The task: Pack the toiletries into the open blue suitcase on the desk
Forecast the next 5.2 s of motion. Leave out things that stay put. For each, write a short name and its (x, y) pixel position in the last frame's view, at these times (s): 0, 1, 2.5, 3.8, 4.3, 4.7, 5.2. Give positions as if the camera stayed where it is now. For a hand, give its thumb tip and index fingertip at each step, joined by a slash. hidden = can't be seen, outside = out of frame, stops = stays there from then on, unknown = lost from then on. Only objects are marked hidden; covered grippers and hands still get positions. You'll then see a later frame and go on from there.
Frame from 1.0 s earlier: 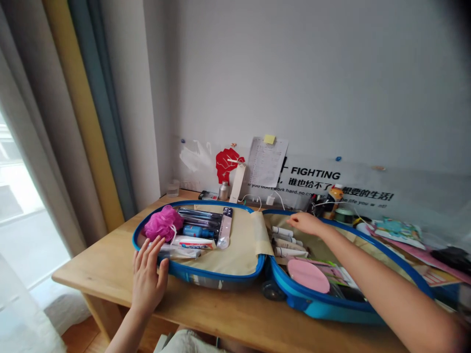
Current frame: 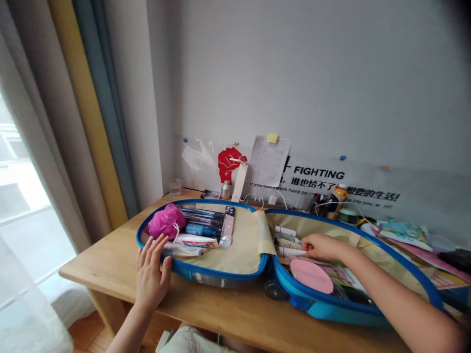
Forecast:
white tube: (290, 244) (203, 220) (198, 221) stops
beige-white tube: (291, 252) (291, 252) (292, 249) (184, 240) (187, 243) stops
right hand: (308, 255)/(306, 254) (208, 217)/(212, 215) (302, 253)/(298, 247) (194, 247)/(193, 238) (241, 207)/(236, 207) (297, 235)/(288, 232) (290, 240)/(287, 236)

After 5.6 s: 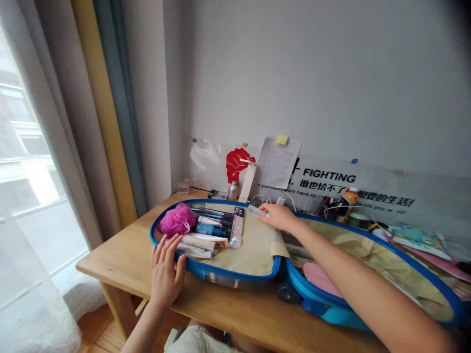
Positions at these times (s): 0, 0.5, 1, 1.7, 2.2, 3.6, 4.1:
small silver-capped tube: (257, 211) (210, 211) (211, 218) stops
small white bottle: (297, 240) (297, 240) (295, 236) (294, 233) (293, 216) (213, 209) (211, 210)
right hand: (259, 216)/(258, 212) (212, 219)/(215, 214) (228, 206)/(231, 203) (291, 236)/(292, 232) (295, 222)/(293, 220) (214, 213)/(217, 208) (212, 215)/(215, 210)

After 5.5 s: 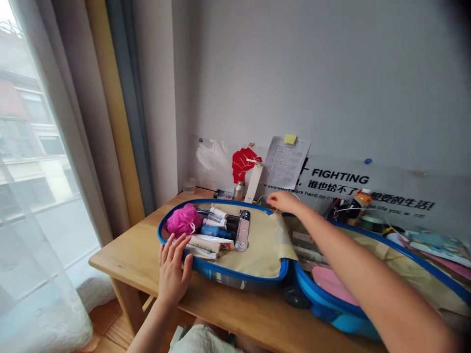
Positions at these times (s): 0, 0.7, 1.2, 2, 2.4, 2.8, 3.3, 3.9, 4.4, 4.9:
pink oval case: (331, 283) (334, 283) (336, 283) (244, 258) (237, 257) stops
small slim box with orange mark: (302, 237) (302, 237) (302, 237) (302, 237) (302, 237) (302, 237) (300, 237) (279, 210) (240, 236) (237, 236)
right hand: (262, 205)/(266, 205) (352, 299)/(322, 262) (349, 301)/(317, 263) (251, 257)/(242, 251) (238, 249)/(239, 250) (301, 220)/(299, 221) (300, 238)/(301, 235) (287, 208)/(284, 204) (237, 224)/(239, 224) (238, 232)/(242, 234)

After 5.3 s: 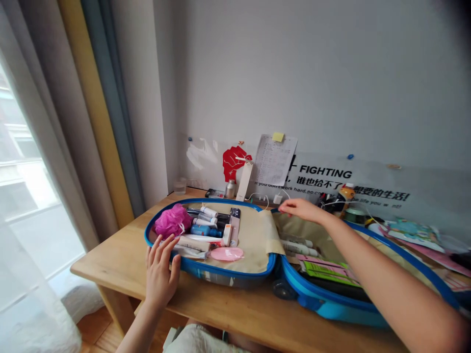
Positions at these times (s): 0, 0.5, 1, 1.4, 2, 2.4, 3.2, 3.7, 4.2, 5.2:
pink and green sachet: (322, 263) (322, 263) (317, 261) (308, 214) (236, 228) (235, 232) stops
pink and green sachet: (324, 270) (324, 270) (324, 270) (324, 270) hidden hidden (318, 269) (312, 252) (249, 215) (239, 231)
right hand: (276, 212)/(276, 215) (336, 273)/(318, 258) (327, 262)/(321, 261) (300, 221)/(301, 220) (230, 227)/(233, 231) (230, 231)/(233, 232) (328, 269)/(319, 265) (321, 256)/(320, 253) (246, 210)/(248, 214) (236, 227)/(239, 228)

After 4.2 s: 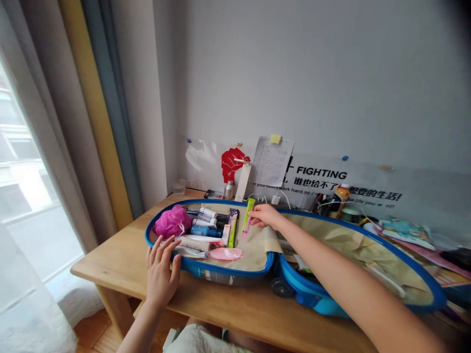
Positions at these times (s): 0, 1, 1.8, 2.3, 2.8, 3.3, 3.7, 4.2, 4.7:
pink and green sachet: (248, 216) (238, 231) stops
pink and green sachet: (323, 275) (323, 275) (323, 275) (313, 271) (310, 266) (294, 237) (282, 215) (236, 227) (238, 234)
right hand: (245, 210)/(247, 214) (235, 227)/(238, 228) (313, 263)/(308, 257) (330, 277)/(320, 271) (326, 274)/(317, 268) unknown

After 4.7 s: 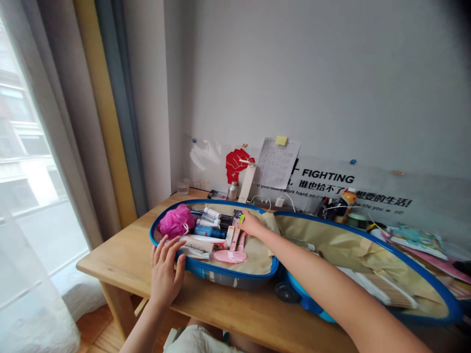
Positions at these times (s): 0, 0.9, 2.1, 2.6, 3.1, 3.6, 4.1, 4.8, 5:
large white carton: (333, 271) (333, 271) (332, 252) (232, 199) (213, 201) (214, 199) (231, 199) (226, 201) (217, 202)
left hand: (181, 254)/(185, 242) (181, 254)/(184, 242) (181, 254)/(185, 242) (181, 254)/(185, 243) (182, 253)/(186, 242) (182, 255)/(186, 244) (209, 208)/(210, 203) (201, 216)/(208, 213) (200, 226)/(207, 222)
right hand: (234, 222)/(238, 220) (319, 239)/(306, 232) (359, 255)/(331, 242) (245, 207)/(241, 196) (221, 207)/(222, 200) (225, 206)/(223, 195) (240, 209)/(238, 198) (235, 209)/(233, 199) (224, 209)/(224, 199)

